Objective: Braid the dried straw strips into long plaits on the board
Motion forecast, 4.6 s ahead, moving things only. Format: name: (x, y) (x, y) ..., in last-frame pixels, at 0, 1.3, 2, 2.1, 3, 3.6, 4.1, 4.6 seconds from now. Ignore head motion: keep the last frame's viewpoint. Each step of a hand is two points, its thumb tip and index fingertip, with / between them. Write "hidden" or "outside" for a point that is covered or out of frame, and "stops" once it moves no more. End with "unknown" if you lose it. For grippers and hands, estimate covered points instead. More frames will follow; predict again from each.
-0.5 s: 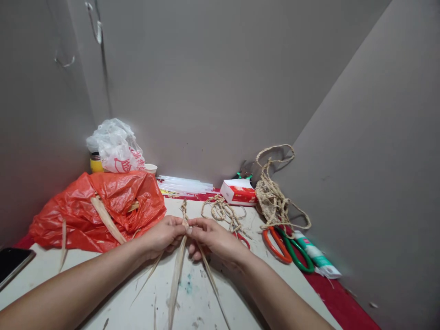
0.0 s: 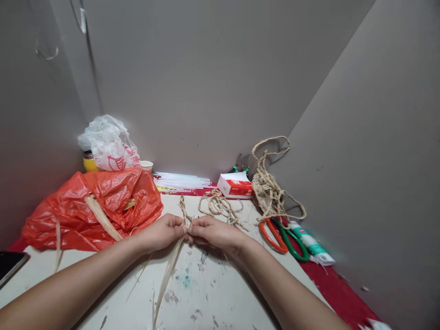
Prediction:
left hand: (191, 230)/(185, 238) (180, 219)/(182, 217) (186, 232)/(186, 242) (187, 231)/(186, 242) (190, 232)/(187, 237) (191, 230)/(187, 235) (188, 235)/(191, 243) (197, 242)/(195, 236)
right hand: (189, 231)/(192, 240) (185, 230)/(184, 235) (191, 236)/(194, 244) (191, 236)/(194, 244) (188, 258)/(194, 269) (185, 226)/(192, 241) (189, 232)/(192, 243) (185, 234)/(195, 239)

